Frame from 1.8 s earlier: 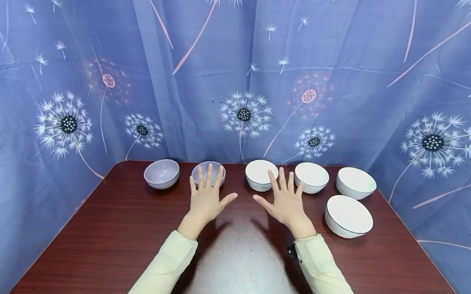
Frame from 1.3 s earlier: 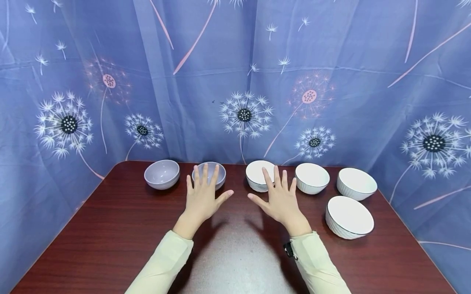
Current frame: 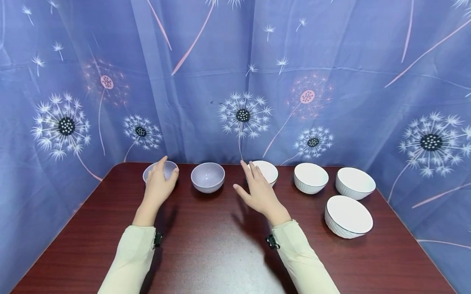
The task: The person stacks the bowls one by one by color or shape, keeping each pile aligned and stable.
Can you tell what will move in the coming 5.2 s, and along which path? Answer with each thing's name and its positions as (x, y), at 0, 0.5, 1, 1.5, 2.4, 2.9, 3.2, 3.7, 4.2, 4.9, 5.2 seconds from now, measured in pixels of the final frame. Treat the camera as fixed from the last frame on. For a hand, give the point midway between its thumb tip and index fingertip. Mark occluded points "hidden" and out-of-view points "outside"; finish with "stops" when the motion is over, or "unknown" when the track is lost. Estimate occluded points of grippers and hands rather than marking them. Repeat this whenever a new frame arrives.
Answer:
left hand: (173, 163) (158, 161) (145, 161) (141, 169) (145, 179) stops
right hand: (240, 174) (229, 167) (224, 167) (222, 172) (222, 175) stops

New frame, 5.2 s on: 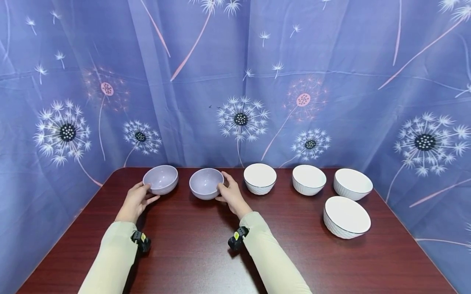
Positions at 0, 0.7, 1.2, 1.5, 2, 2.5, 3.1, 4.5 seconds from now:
lavender bowl: (207, 184) (208, 185) (209, 187) (209, 190) (214, 197) (215, 200) stops
right hand: (222, 180) (224, 181) (226, 182) (226, 184) (231, 191) (232, 195) stops

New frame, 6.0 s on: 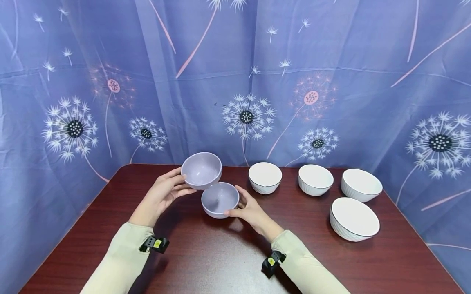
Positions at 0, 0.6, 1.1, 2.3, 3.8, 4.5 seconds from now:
lavender bowl: (202, 171) (211, 179) (216, 186) (220, 192) stops
left hand: (188, 173) (198, 179) (202, 183) (206, 188) stops

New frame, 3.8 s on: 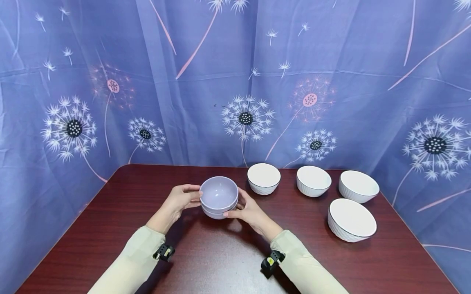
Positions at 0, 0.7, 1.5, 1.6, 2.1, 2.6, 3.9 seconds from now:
left hand: (204, 191) (203, 189) (205, 179) (207, 177) (223, 171) (240, 168) (262, 178)
right hand: (232, 199) (235, 200) (248, 194) (250, 194) (265, 186) (285, 182) (349, 184)

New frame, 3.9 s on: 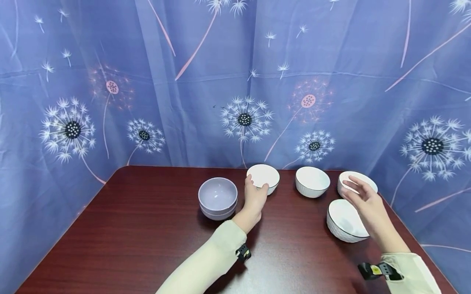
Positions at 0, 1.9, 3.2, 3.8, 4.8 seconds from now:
white ribbed bowl with dark rim: (263, 180) (263, 180) (264, 180) (265, 182) (271, 189)
left hand: (261, 179) (255, 184) (254, 184) (255, 186) (259, 192)

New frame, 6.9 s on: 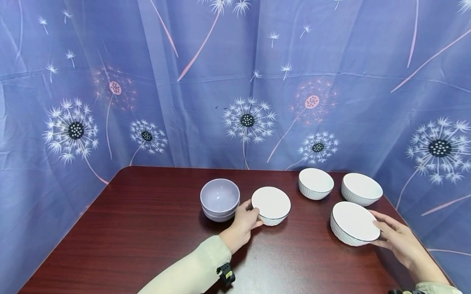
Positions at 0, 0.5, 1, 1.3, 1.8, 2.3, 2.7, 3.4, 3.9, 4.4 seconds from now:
white ribbed bowl with dark rim: (355, 224) (355, 222) (348, 215) (341, 211) (333, 203) (323, 196) (316, 189) (297, 185) (287, 185) (279, 188)
right hand: (374, 217) (374, 216) (367, 210) (361, 206) (351, 198) (340, 189) (332, 183) (313, 177) (305, 176) (295, 178)

